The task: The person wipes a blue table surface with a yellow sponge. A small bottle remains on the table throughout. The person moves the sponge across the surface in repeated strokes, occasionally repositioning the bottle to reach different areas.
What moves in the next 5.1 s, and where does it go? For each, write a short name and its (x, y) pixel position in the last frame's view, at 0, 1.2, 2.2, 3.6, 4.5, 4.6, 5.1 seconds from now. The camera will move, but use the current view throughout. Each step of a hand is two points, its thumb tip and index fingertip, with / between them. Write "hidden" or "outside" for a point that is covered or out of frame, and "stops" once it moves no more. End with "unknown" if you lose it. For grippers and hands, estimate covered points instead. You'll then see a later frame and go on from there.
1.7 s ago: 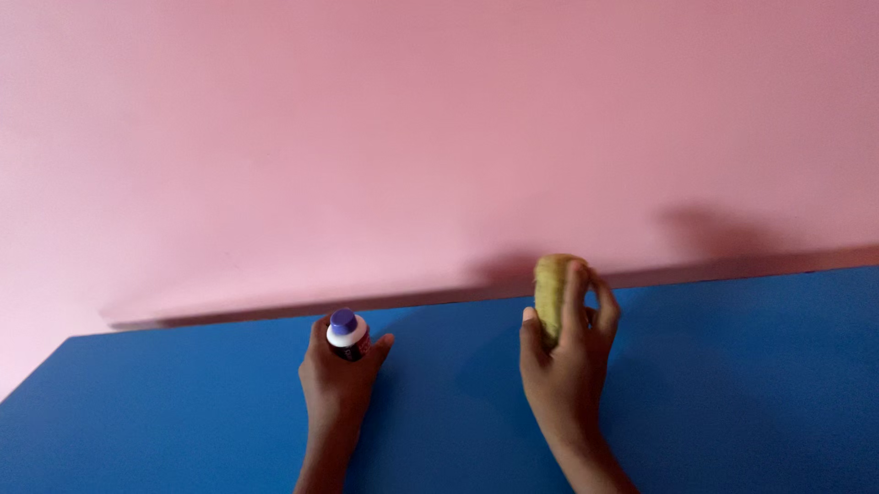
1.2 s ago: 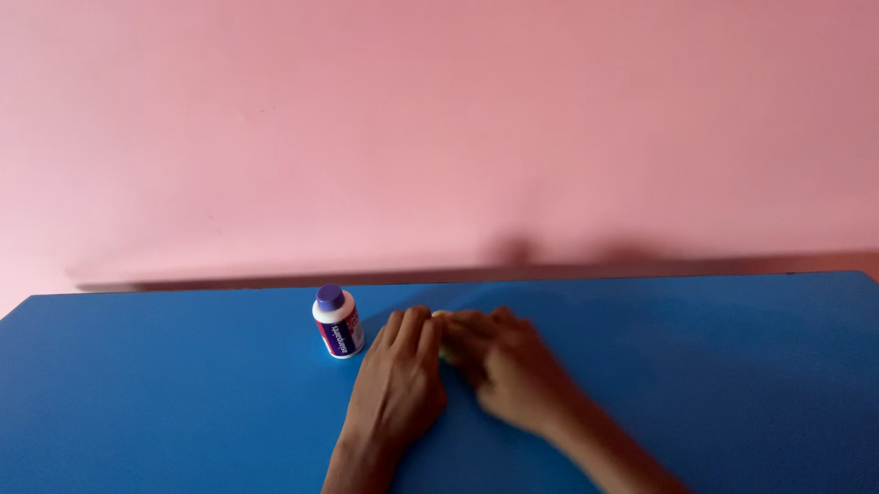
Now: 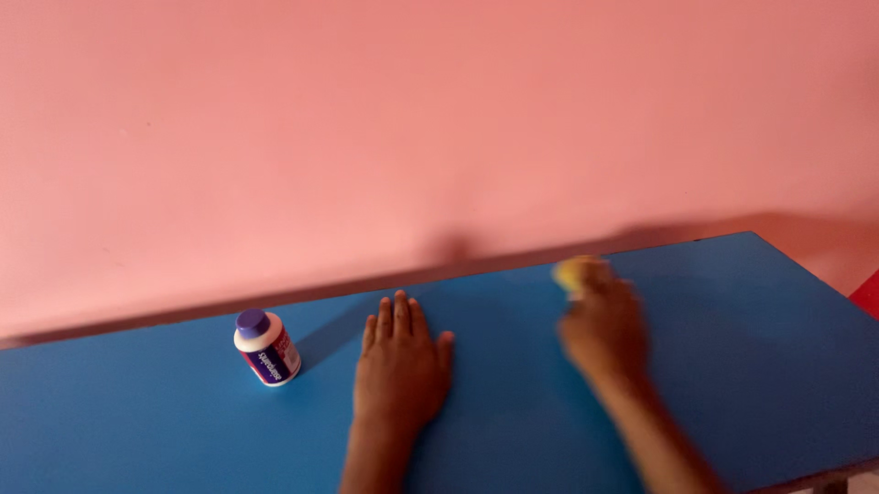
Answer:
yellow sponge: (580, 279) (499, 321) (513, 356) (502, 294) (368, 358) (354, 366) (455, 317)
small white bottle with purple cap: (268, 350) (268, 350) (268, 350) (268, 350) (268, 350) (268, 350) (263, 333)
left hand: (446, 333)/(409, 295) (463, 328)/(441, 298) (481, 346)/(467, 298) (388, 356)/(389, 332) (321, 355)/(251, 342) (318, 344)/(211, 322) (294, 332)/(258, 320)
right hand: (583, 298)/(582, 265) (510, 354)/(507, 305) (538, 393)/(519, 339) (522, 319)/(505, 275) (395, 398)/(380, 346) (374, 414)/(357, 362) (466, 314)/(472, 311)

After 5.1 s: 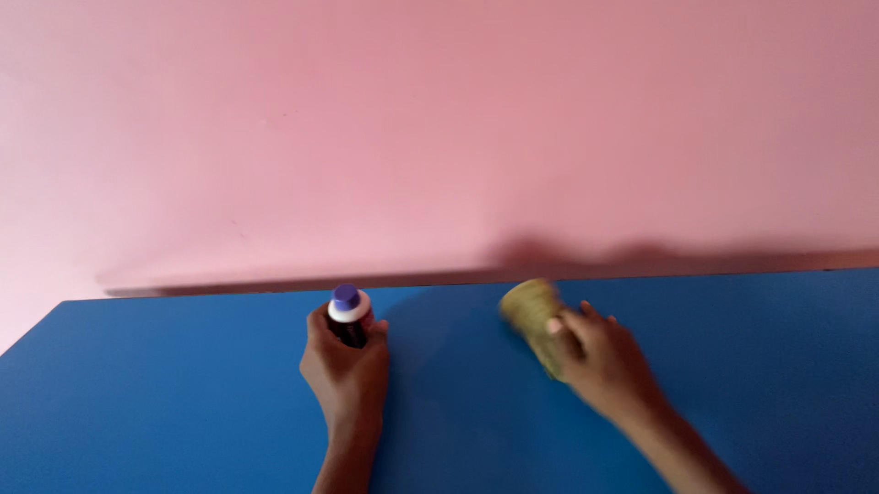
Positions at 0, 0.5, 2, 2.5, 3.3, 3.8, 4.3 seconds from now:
yellow sponge: (538, 325) (378, 414) (476, 351) (396, 421) (658, 332) (709, 358) (677, 334)
small white bottle with purple cap: (350, 318) (277, 348) stops
left hand: (380, 322)/(349, 307) (316, 348)/(242, 339) (352, 367)/(364, 358) (378, 338)/(389, 324) (489, 369)/(466, 322) (516, 367)/(490, 312) (651, 350)/(640, 292)
right hand: (551, 323)/(557, 320) (402, 437)/(385, 405) (502, 366)/(477, 328) (417, 445)/(412, 397) (668, 367)/(679, 328) (742, 403)/(728, 351) (677, 375)/(689, 336)

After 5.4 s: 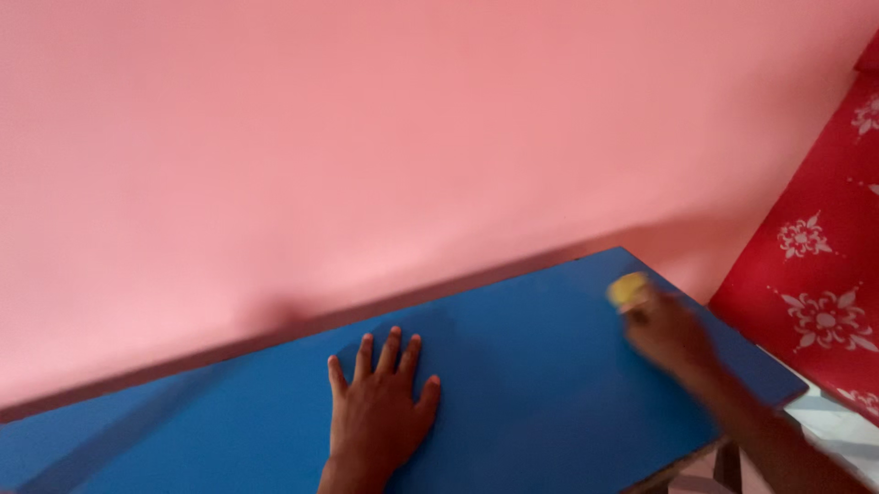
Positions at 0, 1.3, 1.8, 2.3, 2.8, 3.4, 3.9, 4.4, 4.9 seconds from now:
yellow sponge: (632, 292) (589, 255) (558, 288) (516, 291) (520, 286) (253, 448) (323, 465) outside outside
left hand: (435, 376)/(413, 324) (414, 339)/(384, 288) (408, 341)/(375, 296) (403, 327)/(374, 298) (314, 406)/(304, 358) (205, 414)/(208, 398) (154, 470)/(170, 444) (129, 490)/(151, 469) (168, 487)/(165, 459)
right hand: (629, 313)/(639, 290) (594, 256)/(585, 244) (581, 305)/(566, 266) (521, 311)/(532, 275) (539, 310)/(526, 267) (265, 482)/(261, 423) outside/(304, 444) outside outside

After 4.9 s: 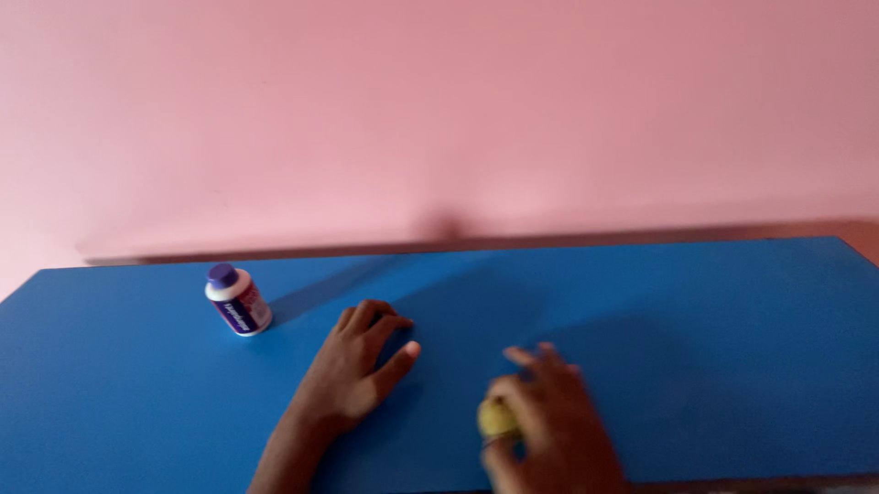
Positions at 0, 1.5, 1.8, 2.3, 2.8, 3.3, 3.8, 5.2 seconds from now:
yellow sponge: (500, 421) (737, 346) (542, 380) (863, 362) (704, 425) outside outside outside
left hand: (415, 347)/(404, 324) (515, 325)/(500, 282) (521, 326)/(503, 286) (489, 340)/(525, 285) (661, 359)/(663, 319) (680, 376)/(658, 316) (671, 382)/(648, 322) (687, 376)/(662, 312)
right hand: (501, 439)/(501, 395) (720, 338)/(738, 308) (539, 389)/(542, 342) (851, 361)/(848, 329) (699, 442)/(684, 375) outside outside outside

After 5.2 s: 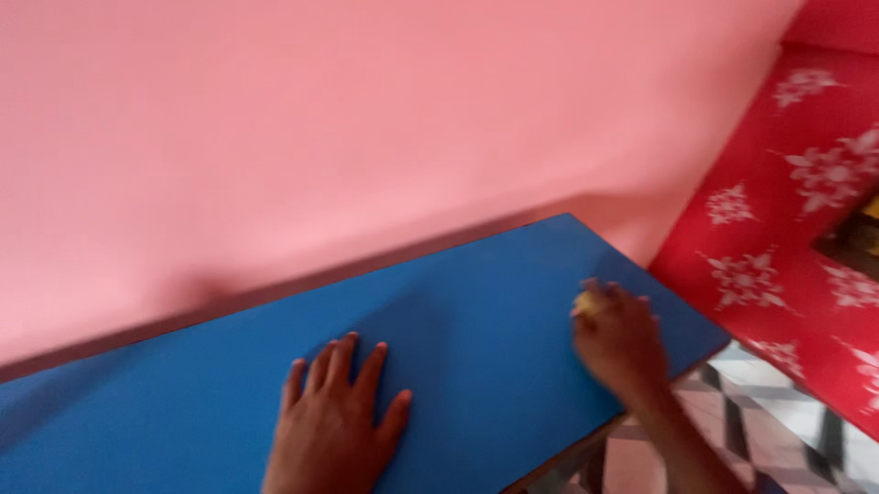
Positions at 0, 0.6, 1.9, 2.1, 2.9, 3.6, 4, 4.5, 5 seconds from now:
yellow sponge: (588, 306) (425, 364) outside outside outside outside outside outside outside
left hand: (405, 391)/(378, 334) outside/(155, 427) outside outside outside outside outside outside outside
right hand: (581, 314)/(592, 287) (409, 376)/(422, 327) outside outside outside outside/(4, 432) outside outside outside

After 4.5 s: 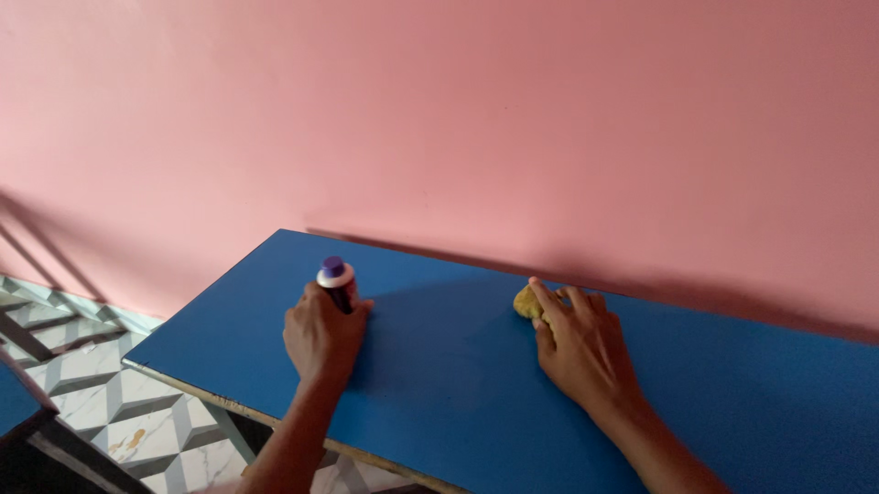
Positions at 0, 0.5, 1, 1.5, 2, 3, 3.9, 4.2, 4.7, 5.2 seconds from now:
yellow sponge: (534, 305) (451, 349) (480, 312) (445, 414) (431, 390) (456, 463) (479, 284) (418, 362) (422, 347) (457, 262)
small white bottle with purple cap: (338, 287) (316, 295) stops
left hand: (371, 304)/(332, 303) (405, 328)/(400, 322) (405, 330)/(414, 318) (400, 319)/(417, 316) (404, 319)/(415, 319) (415, 319)/(422, 316) (408, 313)/(399, 301) (408, 314)/(395, 287) (412, 317)/(405, 295) (412, 313)/(401, 300)
right hand: (540, 324)/(539, 282) (451, 372)/(455, 351) (486, 333)/(483, 306) (462, 446)/(435, 405) (460, 421)/(428, 379) (479, 493)/(442, 454) (497, 310)/(476, 281) (445, 390)/(412, 349) (447, 363)/(414, 323) (473, 272)/(465, 246)

